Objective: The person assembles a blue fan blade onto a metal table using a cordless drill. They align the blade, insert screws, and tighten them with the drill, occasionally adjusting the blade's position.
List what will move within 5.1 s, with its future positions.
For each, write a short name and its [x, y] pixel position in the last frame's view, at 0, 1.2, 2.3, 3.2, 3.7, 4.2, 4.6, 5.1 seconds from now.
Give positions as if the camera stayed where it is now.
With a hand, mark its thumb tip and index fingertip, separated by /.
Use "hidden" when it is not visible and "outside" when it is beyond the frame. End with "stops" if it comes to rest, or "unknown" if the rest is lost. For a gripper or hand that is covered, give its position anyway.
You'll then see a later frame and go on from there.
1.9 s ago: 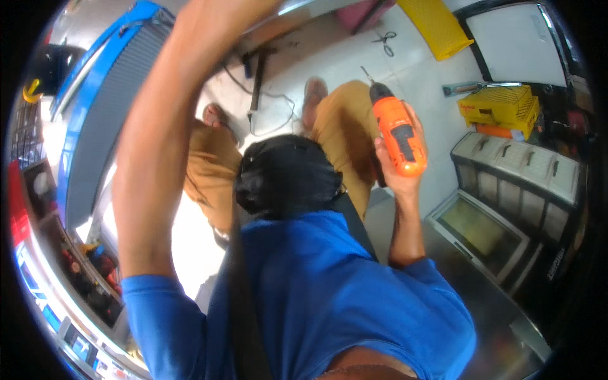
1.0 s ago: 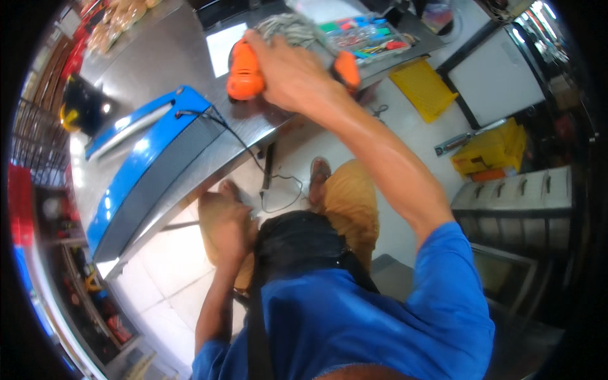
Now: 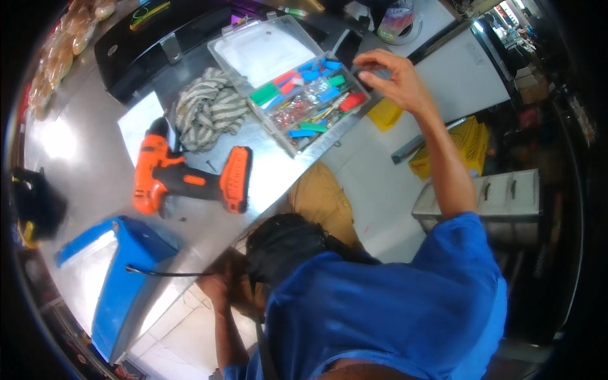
left hand: [226, 258]/[207, 252] [343, 137]/[319, 87] [343, 141]/[314, 84] [342, 141]/[324, 90] [345, 143]/[330, 83] [343, 114]/[331, 64] [338, 108]/[310, 53] [346, 119]/[314, 70]
right hand: [363, 74]/[357, 61] [336, 73]/[326, 64] [342, 79]/[330, 67] [337, 85]/[330, 74] [341, 79]/[336, 70] [365, 83]/[354, 67] [338, 41]/[331, 35] [343, 59]/[336, 56]

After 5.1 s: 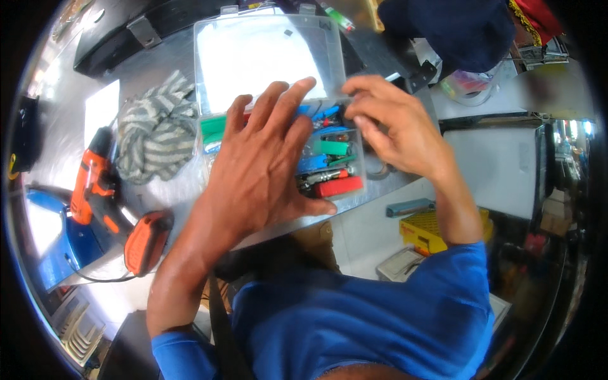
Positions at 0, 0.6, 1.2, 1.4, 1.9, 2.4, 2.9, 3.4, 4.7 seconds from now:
left hand: [317, 203]/[307, 121] [326, 208]/[323, 125] [334, 204]/[315, 132] [335, 202]/[313, 134] [332, 200]/[304, 146] [337, 201]/[301, 143] [327, 196]/[307, 133] [329, 200]/[304, 138] [211, 303]/[218, 288]
right hand: [361, 118]/[353, 109] [354, 117]/[347, 107] [351, 119]/[342, 106] [360, 120]/[348, 113] [344, 123]/[338, 111] [344, 123]/[338, 115] [344, 115]/[337, 114] [339, 113]/[333, 112] [225, 313]/[228, 301]

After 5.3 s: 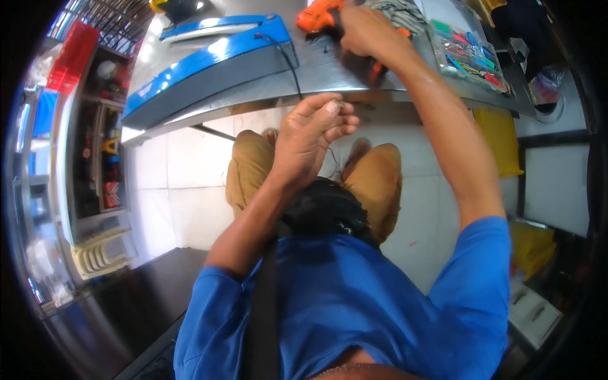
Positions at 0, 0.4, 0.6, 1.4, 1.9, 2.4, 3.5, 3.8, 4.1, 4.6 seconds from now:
orange and black cordless drill: [325, 17] [433, 131] [376, 178] [366, 171] [390, 123] [419, 119] [407, 186] stops
small metal screw: [340, 104] [301, 90] [300, 85] [298, 88] hidden hidden hidden hidden hidden hidden
left hand: [330, 105]/[338, 98] [291, 91]/[301, 90] [289, 85]/[301, 84] [286, 82]/[298, 85] [352, 33]/[358, 40] [349, 48]/[344, 32] [412, 99]/[410, 134] [409, 102]/[410, 136] [411, 104]/[413, 134] [417, 107]/[420, 138]
right hand: [354, 40]/[357, 18] [378, 140]/[388, 114] [349, 185]/[355, 171] [340, 182]/[348, 171] [365, 131]/[366, 115] [389, 124]/[389, 106] [381, 188]/[415, 157] [378, 191]/[407, 160] [380, 196]/[406, 174] [378, 190]/[421, 165]

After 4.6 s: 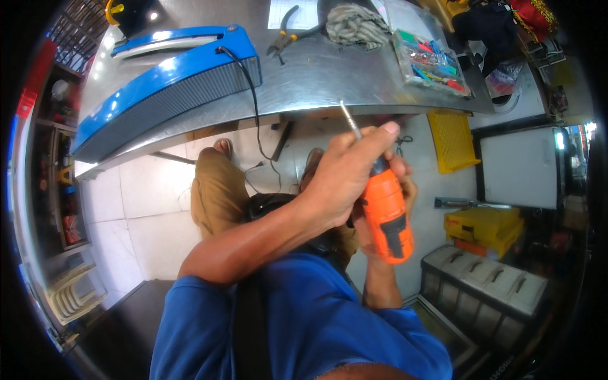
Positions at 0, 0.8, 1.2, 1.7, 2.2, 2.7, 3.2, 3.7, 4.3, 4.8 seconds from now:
orange and black cordless drill: [386, 207] [389, 222] [388, 260] [358, 230] [386, 208] [356, 224] [341, 209] [346, 207] [321, 192] [313, 180]
small metal screw: hidden hidden hidden hidden hidden hidden [288, 115] [285, 115] [275, 105] [267, 96]
left hand: [391, 124]/[392, 154] [337, 194]/[343, 131] [332, 242]/[341, 228] [321, 202]/[333, 186] [300, 45]/[295, 43] [266, 103]/[270, 90] [279, 114]/[290, 115] [279, 116]/[288, 117] [272, 106]/[283, 107] [276, 110]/[273, 99]
right hand: [354, 210]/[392, 178] [375, 205]/[392, 185] [392, 238]/[398, 224] [343, 230]/[359, 199] [361, 214]/[375, 194] [327, 216]/[343, 189] [311, 213]/[324, 184] [317, 215]/[327, 190] [302, 189]/[314, 162] [294, 181]/[308, 148]

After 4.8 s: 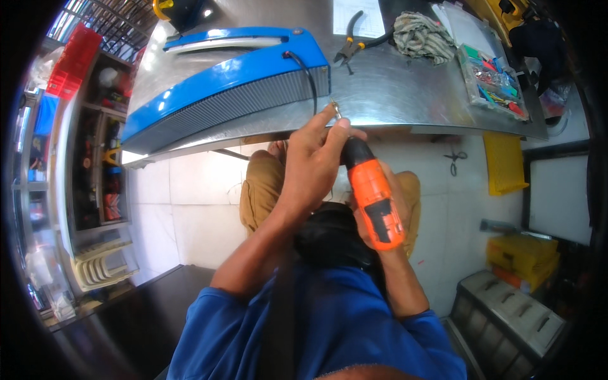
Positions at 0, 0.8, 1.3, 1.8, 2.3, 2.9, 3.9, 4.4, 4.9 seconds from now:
orange and black cordless drill: [373, 196] [373, 195] [364, 196] [360, 195] [364, 194] [364, 194] [361, 195] [360, 196] [353, 194]
blue heat sealer with black cord: [226, 89] [226, 89] [226, 89] [203, 93] [208, 91] [207, 92] [206, 93] [208, 92] [209, 88]
left hand: [345, 122]/[340, 109] [358, 135]/[323, 107] [285, 90]/[310, 34] [307, 94]/[322, 48] [314, 99]/[318, 53] [310, 94]/[317, 56] stops
right hand: [354, 194]/[372, 163] [348, 194]/[367, 160] [347, 188]/[363, 161] [346, 183]/[363, 158] [345, 183]/[366, 157] [345, 185]/[366, 157] [342, 183]/[367, 153] [339, 190]/[359, 159] [340, 188]/[356, 154]

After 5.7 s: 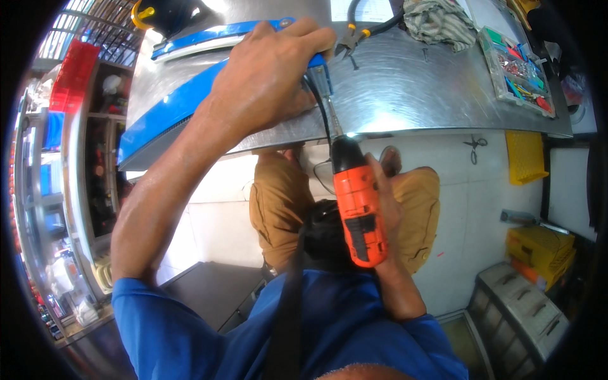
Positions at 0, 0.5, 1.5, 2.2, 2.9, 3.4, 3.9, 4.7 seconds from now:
orange and black cordless drill: [359, 205] [356, 203] [356, 195] [421, 139] [391, 214] [395, 215] [391, 229] [383, 240]
blue heat sealer with black cord: [198, 95] [196, 98] [193, 101] [190, 100] [224, 97] [246, 90] [250, 93] [257, 97]
left hand: [307, 90]/[315, 54] [308, 91]/[318, 55] [312, 87]/[317, 49] [329, 84]/[327, 33] [307, 100]/[334, 49] [340, 38]/[318, 38] [340, 44]/[317, 44] [339, 38]/[335, 42]
right hand: [348, 194]/[365, 159] [341, 192]/[373, 151] [349, 193]/[376, 141] [421, 144]/[435, 76] [386, 196]/[413, 153] [383, 196]/[412, 155] [379, 211]/[403, 172] [366, 220]/[395, 175]

